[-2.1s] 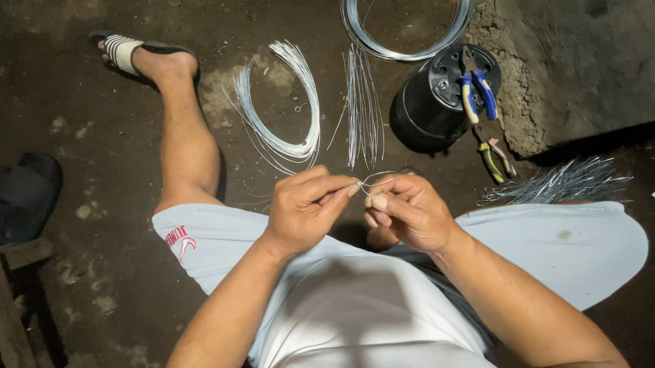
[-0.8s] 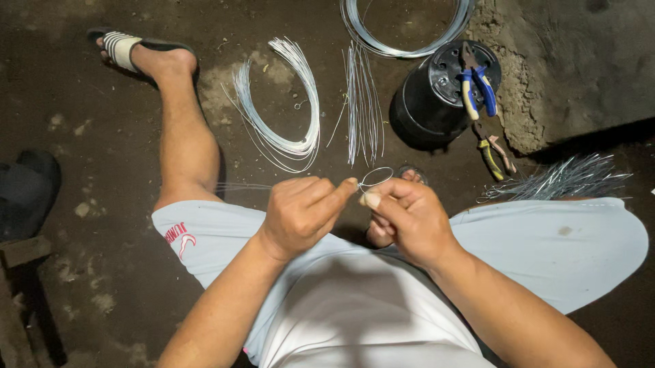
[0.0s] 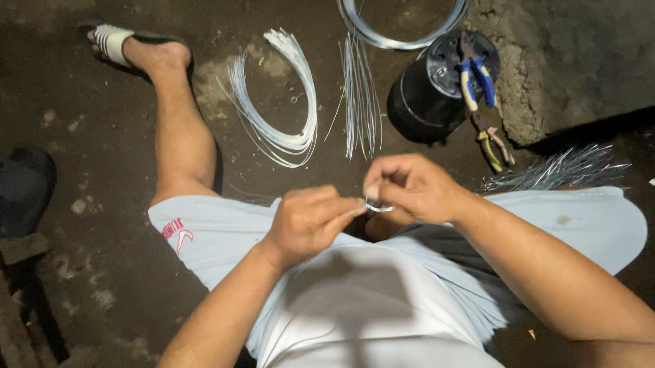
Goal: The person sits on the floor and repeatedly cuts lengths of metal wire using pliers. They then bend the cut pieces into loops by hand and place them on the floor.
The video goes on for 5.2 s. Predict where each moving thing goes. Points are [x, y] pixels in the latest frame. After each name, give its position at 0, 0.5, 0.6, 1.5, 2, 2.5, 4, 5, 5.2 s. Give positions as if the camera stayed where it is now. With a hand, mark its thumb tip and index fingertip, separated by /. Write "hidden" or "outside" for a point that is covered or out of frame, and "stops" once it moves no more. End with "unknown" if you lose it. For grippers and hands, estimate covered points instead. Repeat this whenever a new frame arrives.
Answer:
length of thin silver wire: [369, 205] [356, 198] [357, 203] [365, 203] [367, 212] [379, 234] [363, 199] [380, 99] [353, 116]
left hand: [354, 211]/[358, 203] [344, 206]/[344, 201] [345, 211]/[346, 204] [356, 210]/[355, 213] [360, 216]/[360, 216] [364, 239]/[363, 234] [344, 198]/[342, 184] [349, 174]/[346, 162] [342, 158]/[341, 153]
right hand: [372, 195]/[369, 196] [368, 203]/[367, 190] [368, 207]/[367, 194] [375, 215]/[380, 197] [385, 215]/[383, 211] [384, 221]/[382, 235] [392, 203]/[397, 204] [358, 156]/[355, 158] [371, 137]/[372, 125]

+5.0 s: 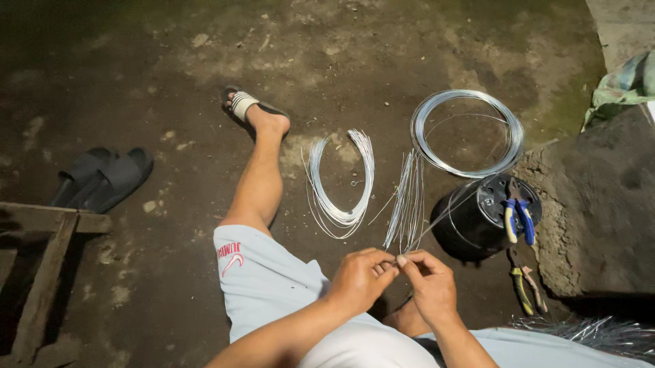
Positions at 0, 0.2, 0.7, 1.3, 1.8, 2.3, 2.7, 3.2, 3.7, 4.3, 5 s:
blue and cream handled pliers: [517, 209] [517, 209] [515, 218] [449, 228] [399, 248] [399, 253] [400, 254] [398, 258] [398, 262] stops
length of thin silver wire: [434, 222] [408, 227] [451, 171] [448, 180] [444, 188] [441, 195] [441, 187] [445, 191] [451, 193] stops
left hand: [395, 271]/[394, 261] [391, 256]/[390, 252] [379, 224]/[380, 216] [370, 222]/[373, 213] [372, 231]/[373, 224] [371, 233]/[373, 230] [372, 232]/[373, 231] [371, 235]/[376, 242] [369, 240]/[377, 250] [372, 242]/[378, 252] [375, 246]/[379, 257]
right hand: [401, 260]/[398, 261] [417, 248]/[419, 240] [498, 230]/[529, 224] [441, 246]/[445, 249] [395, 269]/[396, 251] [396, 273]/[402, 269] [395, 276]/[395, 265] [392, 278]/[393, 262] [389, 280]/[390, 264] [389, 281]/[391, 269] [391, 282]/[395, 274]

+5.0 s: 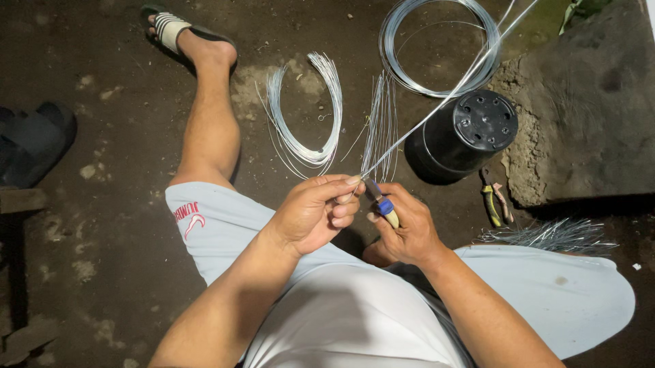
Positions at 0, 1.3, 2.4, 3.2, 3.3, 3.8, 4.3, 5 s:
length of thin silver wire: [435, 110] [416, 110] [409, 112] [410, 122] [409, 122] [417, 122] [418, 124] [429, 114]
left hand: [350, 181]/[355, 192] [339, 180]/[341, 171] [343, 174]/[350, 181] [341, 175]/[348, 184] [340, 176]/[349, 186] [339, 179]/[348, 187] [341, 187]/[351, 194] [344, 191]/[353, 198]
right hand: [370, 215]/[375, 206] [370, 219]/[367, 202] [372, 220]/[372, 208] [369, 221]/[368, 204] [370, 222]/[368, 204] [368, 226]/[366, 212] [370, 226]/[370, 216] [376, 227]/[373, 219]

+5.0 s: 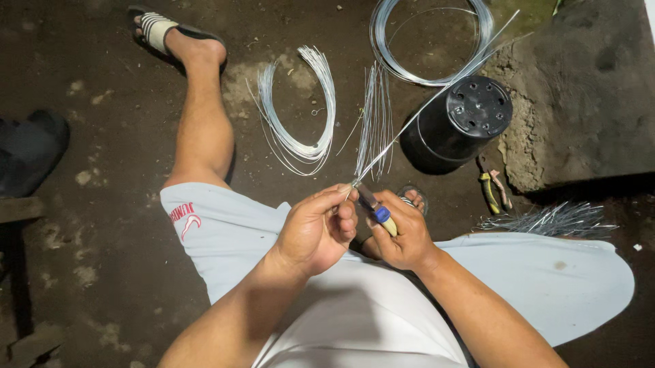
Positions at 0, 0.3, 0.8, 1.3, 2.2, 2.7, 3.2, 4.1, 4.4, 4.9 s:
blue and cream handled pliers: [379, 213] [415, 166] [489, 111] [495, 112] stops
length of thin silver wire: [423, 108] [396, 95] [383, 80] [419, 99] hidden hidden hidden hidden hidden hidden
length of thin silver wire: hidden hidden hidden hidden hidden hidden hidden [374, 212] [359, 225] [360, 232]
left hand: [340, 189]/[349, 195] [337, 186]/[355, 178] [350, 179]/[358, 171] [358, 193]/[368, 195] [340, 192]/[333, 183] [315, 184]/[315, 162] [311, 174]/[313, 173] [346, 204]/[344, 177] [274, 134]/[254, 120] [292, 132]/[300, 125]
right hand: [373, 224]/[370, 216] [406, 175]/[414, 167] [473, 123]/[497, 120] [379, 175]/[371, 171] outside/[653, 287] unknown

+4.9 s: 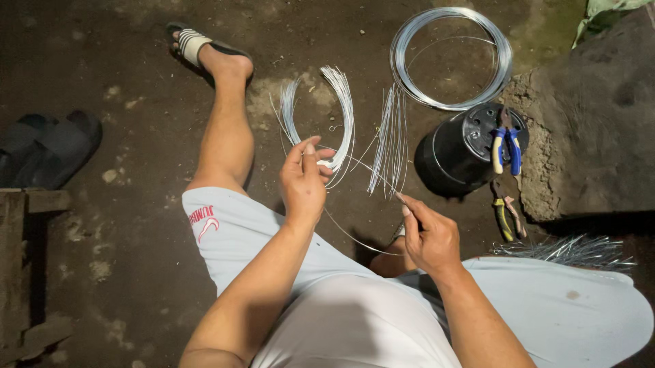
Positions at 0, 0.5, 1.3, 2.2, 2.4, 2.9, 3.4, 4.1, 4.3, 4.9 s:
length of thin silver wire: [368, 247] [368, 252] [361, 260] [395, 186] [355, 226] [342, 198] [353, 211] [361, 212] [362, 198] [376, 206]
left hand: [309, 147]/[317, 141] [309, 148]/[318, 146] [318, 147]/[327, 140] [383, 190]/[386, 183] [349, 155]/[359, 150] [311, 141]/[322, 137] [239, 153]/[252, 154] [235, 156]/[252, 162] [265, 149]/[277, 145] [394, 220]/[393, 211]
right hand: [405, 208]/[400, 194] [406, 205]/[402, 194] [383, 224]/[375, 218] [401, 182]/[408, 171] [381, 190]/[389, 164] [354, 212]/[353, 206] [414, 233]/[420, 226] [436, 237]/[441, 232] [426, 224]/[427, 223] [400, 221]/[399, 224]

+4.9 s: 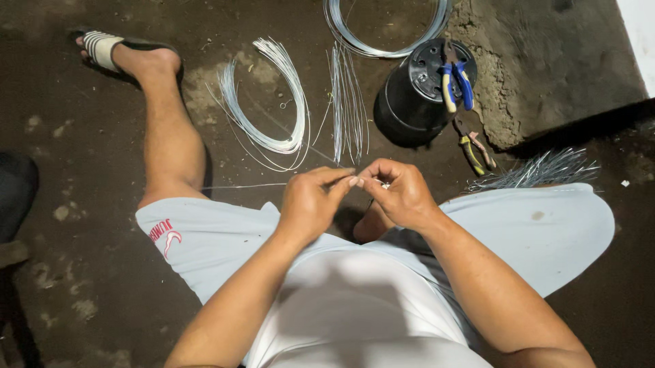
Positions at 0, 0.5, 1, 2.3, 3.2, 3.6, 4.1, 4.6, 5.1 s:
length of thin silver wire: [333, 172] [350, 180] [346, 178] [337, 179] [346, 175] [347, 177] [360, 159] [374, 171] [347, 106]
left hand: [352, 182]/[350, 172] [345, 175]/[349, 174] [347, 184]/[348, 184] [347, 196]/[340, 201] [356, 195]/[347, 201] [352, 194]/[349, 212] [358, 165]/[360, 139] [350, 187]/[349, 184] [304, 177]/[312, 181]
right hand: [362, 181]/[362, 184] [363, 182]/[358, 186] [359, 187]/[359, 192] [359, 201]/[357, 207] [368, 196]/[364, 199] [364, 208]/[366, 197] [371, 169]/[381, 161] [403, 133]/[442, 152] [412, 23]/[414, 31]

